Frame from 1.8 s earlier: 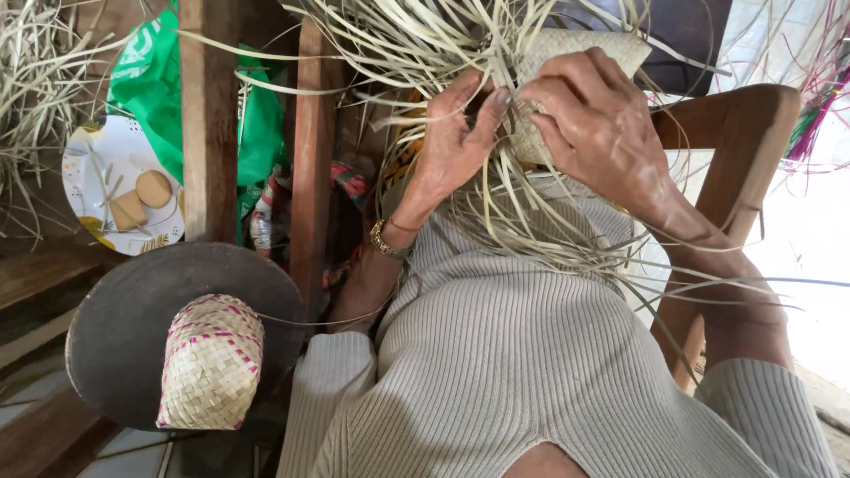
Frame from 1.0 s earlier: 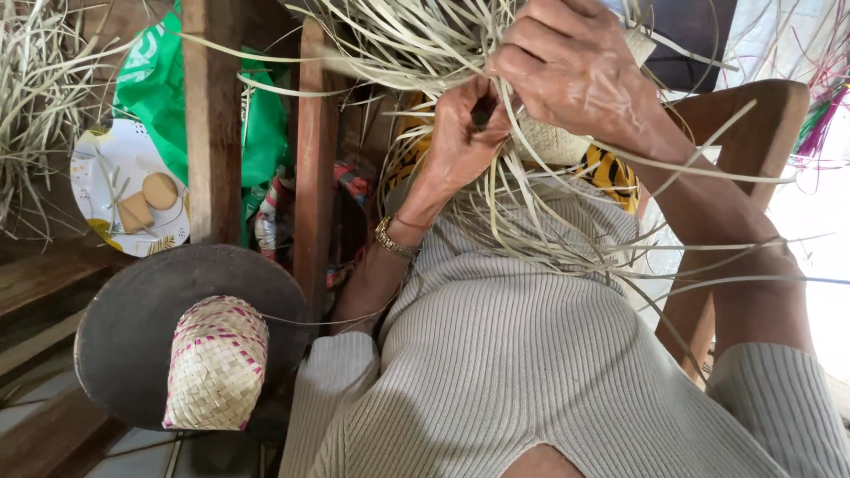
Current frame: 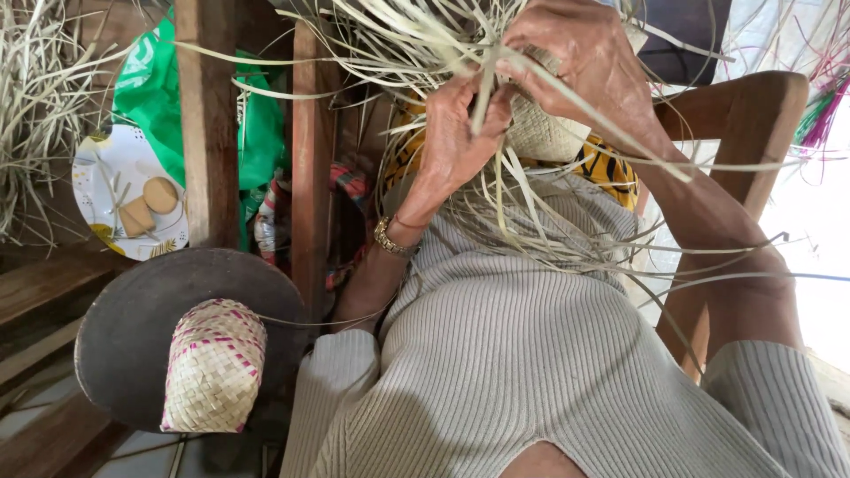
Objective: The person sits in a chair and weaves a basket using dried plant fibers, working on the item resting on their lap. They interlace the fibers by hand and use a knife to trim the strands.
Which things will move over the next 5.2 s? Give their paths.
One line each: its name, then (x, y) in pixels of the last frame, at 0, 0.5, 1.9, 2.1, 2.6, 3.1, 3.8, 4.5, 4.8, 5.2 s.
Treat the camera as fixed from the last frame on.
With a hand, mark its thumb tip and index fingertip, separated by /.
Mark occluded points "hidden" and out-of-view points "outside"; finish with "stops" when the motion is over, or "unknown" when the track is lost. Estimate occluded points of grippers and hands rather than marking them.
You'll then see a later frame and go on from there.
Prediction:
left hand: (497, 99)/(509, 63) (495, 84)/(493, 119) (499, 80)/(499, 83) (502, 77)/(514, 56) (500, 77)/(500, 100) (503, 84)/(505, 65) (505, 84)/(511, 82) (513, 102)/(512, 67) (518, 106)/(509, 76) (488, 95)/(468, 107)
right hand: (498, 49)/(513, 57) (515, 103)/(522, 102) (519, 9)/(564, 24) (505, 49)/(508, 45) (510, 103)/(529, 92) (588, 68)/(561, 88) (507, 85)/(522, 90) (544, 67)/(530, 77) (512, 98)/(508, 94) (492, 134)/(506, 117)

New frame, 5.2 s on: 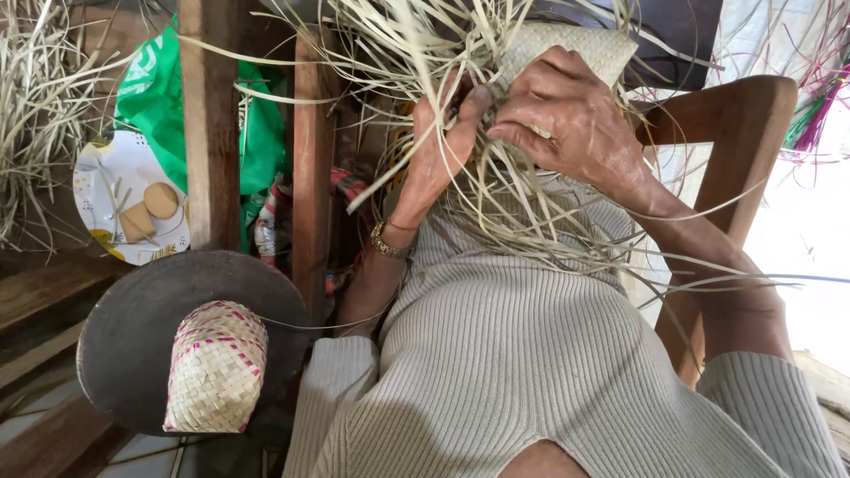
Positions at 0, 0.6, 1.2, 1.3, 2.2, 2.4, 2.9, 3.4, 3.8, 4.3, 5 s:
partly woven straw basket with loose strands: (545, 82) (535, 99) (528, 101) (526, 104) (542, 99) (535, 101) (540, 86) (539, 91) (545, 91) (543, 92) (547, 100)
left hand: (484, 100)/(464, 112) (404, 84)/(411, 83) (379, 93)/(414, 141) (402, 116)/(440, 160) (466, 118)/(469, 103) (468, 103)/(471, 105) (477, 99)/(476, 102) (467, 115)/(478, 99) (489, 95)/(488, 85) (479, 101)/(487, 95) (491, 127)/(490, 111)
right hand: (488, 137)/(501, 121) (505, 80)/(516, 70) (514, 21)/(532, 33) (507, 17)/(535, 41) (490, 32)/outside outside (517, 122)/(502, 122) (494, 95)/(488, 91) (510, 114)/(504, 117) (510, 129)/(510, 129) (499, 107)/(503, 130)

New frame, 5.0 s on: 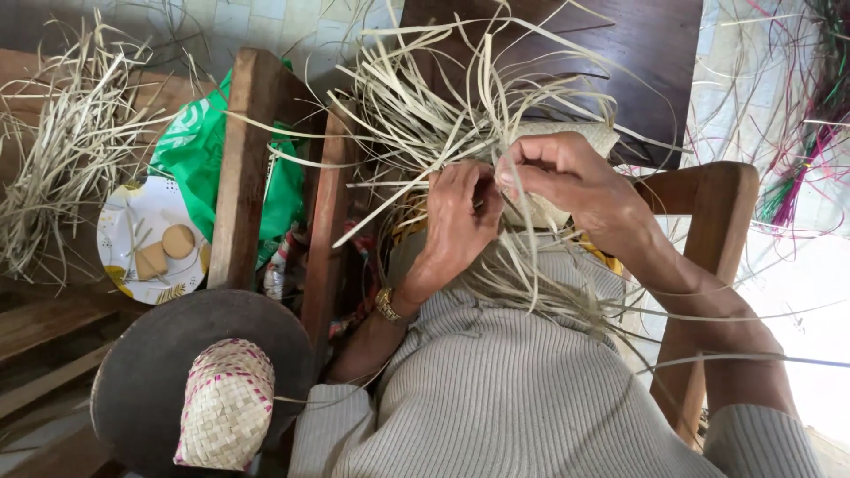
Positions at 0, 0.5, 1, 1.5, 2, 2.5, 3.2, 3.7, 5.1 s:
left hand: (494, 191)/(493, 177) (490, 166)/(501, 173) (495, 172)/(506, 174) (499, 171)/(507, 172) (499, 176)/(501, 180) (490, 161)/(504, 165) (489, 179)/(493, 176) (503, 168)/(507, 173) (503, 151)/(493, 145)
right hand: (503, 177)/(505, 195) (514, 185)/(514, 184) (519, 193)/(530, 189) (521, 174)/(523, 186) (532, 140)/(519, 153) (527, 166)/(510, 160) (509, 145)/(505, 150) (529, 176)/(533, 175) (511, 147)/(501, 137)

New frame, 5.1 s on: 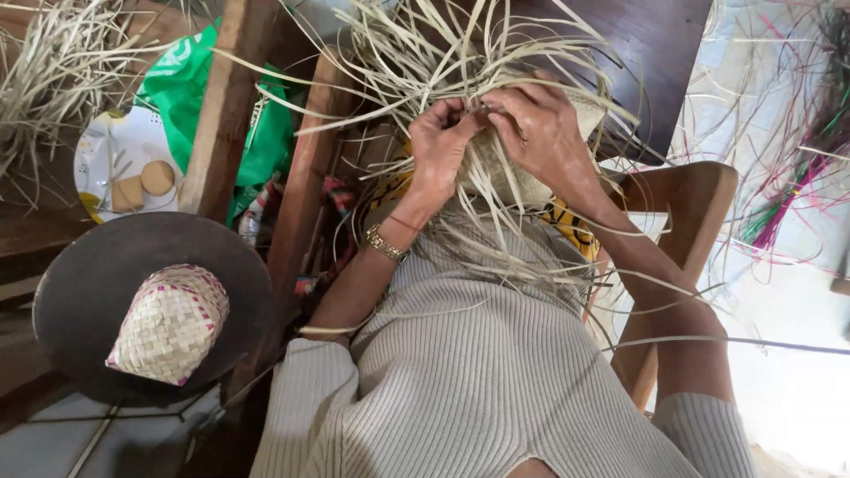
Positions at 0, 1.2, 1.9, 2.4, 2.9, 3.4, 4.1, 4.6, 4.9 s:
partly woven straw basket with loose strands: (521, 143) (515, 149) (513, 144) (510, 146) (510, 147) (515, 146) (507, 151) (509, 140) (506, 134)
left hand: (487, 116)/(478, 109) (478, 113)/(473, 114) (463, 97)/(465, 126) (461, 137)/(459, 139) (449, 114)/(456, 130) (453, 128)/(462, 130) (444, 150)/(446, 151) (458, 156)/(449, 165) (458, 143)/(450, 157)
right hand: (494, 110)/(486, 98) (488, 133)/(501, 132) (474, 144)/(478, 83) (480, 136)/(477, 102) (482, 129)/(472, 111) (473, 132)/(477, 130) (477, 127)/(481, 128) (565, 51)/(552, 49) outside

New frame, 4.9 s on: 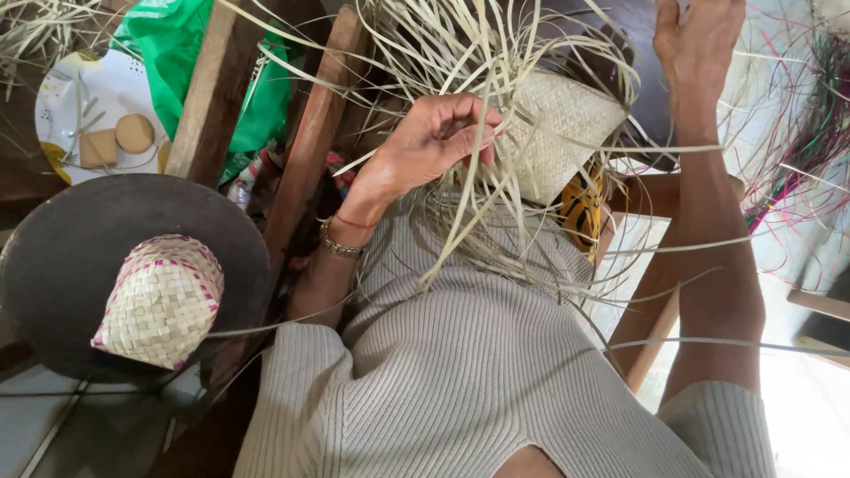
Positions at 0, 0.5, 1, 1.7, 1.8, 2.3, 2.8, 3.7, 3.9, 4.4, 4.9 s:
partly woven straw basket with loose strands: (547, 130) (545, 98) (534, 98) (546, 84) (545, 83) (548, 76) (549, 86) (559, 78) stops
knife with purple handle: hidden hidden hidden outside outside (608, 117) (579, 135) (572, 152) (569, 154) (565, 153) (561, 155)
left hand: (494, 135)/(482, 149) (504, 114)/(524, 93) (517, 77)/(511, 77) (504, 54)/(516, 51) (505, 51)/(516, 50) (507, 47)/(517, 44) (520, 58)/(525, 49) (517, 58)/(523, 54) (515, 59)/(523, 55) (511, 58)/(522, 49) (510, 61)/(522, 47)
right hand: outside (690, 4)/outside outside (668, 16)/outside outside (601, 132)/(597, 128) (575, 153)/(570, 126) (567, 170)/(558, 148) (569, 162)/(561, 143) (564, 160)/(555, 144) (557, 163)/(550, 144)

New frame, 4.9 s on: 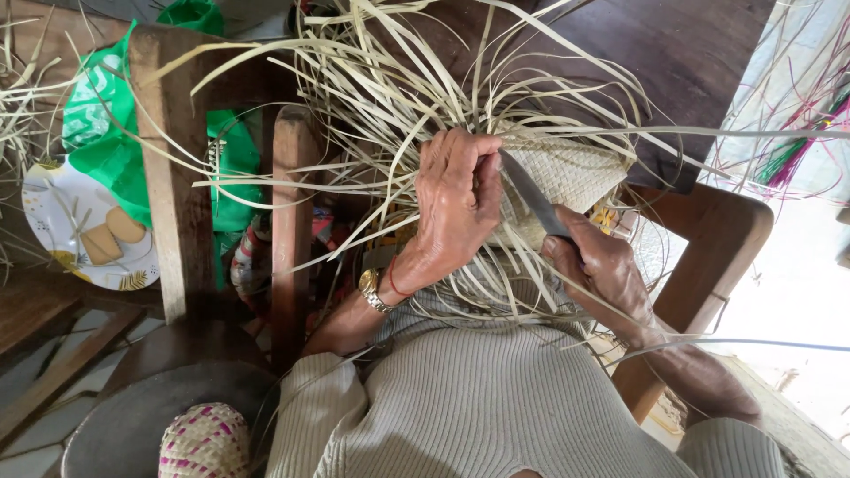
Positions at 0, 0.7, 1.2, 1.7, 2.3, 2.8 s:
knife with purple handle: (558, 230) (553, 226) (557, 225) (548, 209) (545, 194) (548, 191)
left hand: (486, 160)/(497, 155) (489, 157)/(498, 140) (496, 155)/(502, 134) (510, 163)/(514, 160) (508, 158)/(514, 163) (509, 160)/(512, 167)
right hand: (554, 242)/(545, 215) (549, 240)/(542, 208) (555, 237)/(549, 206) (542, 217)/(535, 183) (535, 200)/(527, 157) (540, 199)/(530, 153)

